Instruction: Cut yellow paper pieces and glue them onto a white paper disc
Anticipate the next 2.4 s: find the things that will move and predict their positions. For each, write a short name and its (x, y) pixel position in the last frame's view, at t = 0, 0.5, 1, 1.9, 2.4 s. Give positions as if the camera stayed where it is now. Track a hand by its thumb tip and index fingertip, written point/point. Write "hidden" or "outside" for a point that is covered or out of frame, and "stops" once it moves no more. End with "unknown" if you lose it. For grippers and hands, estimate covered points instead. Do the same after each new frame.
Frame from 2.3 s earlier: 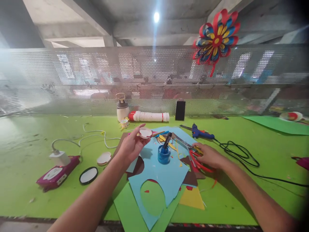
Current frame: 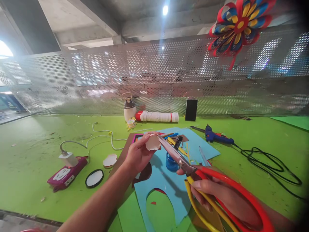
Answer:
left hand: (150, 135)/(155, 135) (151, 138)/(156, 136) (151, 139)/(158, 137) stops

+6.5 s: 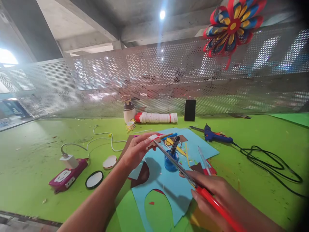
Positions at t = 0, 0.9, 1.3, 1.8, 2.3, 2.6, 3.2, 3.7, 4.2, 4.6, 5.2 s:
scissors with red and yellow handles: (194, 183) (192, 184) (192, 186) (190, 186) (190, 190) (191, 189) (190, 186) (191, 186) (190, 187) (190, 188) (193, 184)
left hand: (152, 140)/(158, 135) (151, 140)/(157, 136) (151, 141)/(157, 136) (150, 142)/(156, 136) (146, 145)/(155, 136) (147, 145)/(156, 137) (148, 144)/(155, 135) (149, 144)/(155, 135) (148, 144)/(154, 136) (150, 144)/(156, 137) (150, 142)/(158, 133)
right hand: (191, 192)/(177, 181) (194, 194)/(183, 195) (194, 191)/(180, 189) (193, 192)/(176, 175) (201, 198)/(181, 175) (198, 197)/(178, 173) (195, 194)/(176, 173) (193, 192)/(175, 174) (191, 190)/(175, 174) (190, 191)/(173, 178) (194, 189)/(178, 184)

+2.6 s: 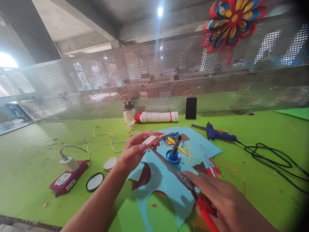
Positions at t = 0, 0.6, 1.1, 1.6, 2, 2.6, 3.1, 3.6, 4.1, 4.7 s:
right hand: (202, 199)/(180, 175) (199, 196)/(178, 175) (197, 195)/(177, 175) (195, 193)/(178, 175) (194, 194)/(175, 180) (198, 192)/(180, 186) (197, 191)/(179, 177) (196, 191)/(177, 179) (196, 190)/(178, 179) (197, 191)/(184, 193)

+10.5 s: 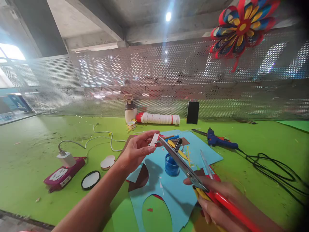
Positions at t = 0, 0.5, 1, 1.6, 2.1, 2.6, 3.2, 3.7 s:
left hand: (156, 149)/(159, 133) (162, 150)/(159, 132) (166, 151)/(161, 130) stops
right hand: (193, 199)/(182, 182) (190, 194)/(181, 185) (199, 193)/(183, 173) (207, 189)/(192, 167) (207, 187)/(194, 168) (207, 188)/(193, 168) (209, 190)/(194, 168) (212, 195)/(196, 171)

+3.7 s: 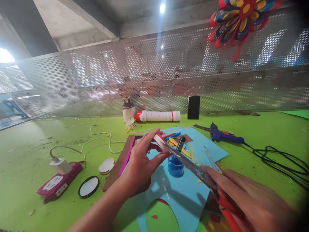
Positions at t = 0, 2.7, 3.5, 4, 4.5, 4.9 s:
white paper disc with red rim: (160, 142) (160, 148) (148, 137) (153, 141) (158, 139) (158, 140)
scissors with red and yellow handles: (214, 187) hidden (208, 186) (208, 182) (211, 180) (215, 180)
left hand: (168, 153)/(161, 131) (167, 159)/(168, 137) (161, 143)/(149, 133) (164, 147)/(156, 135) (155, 137)/(158, 129) (156, 139)/(158, 136)

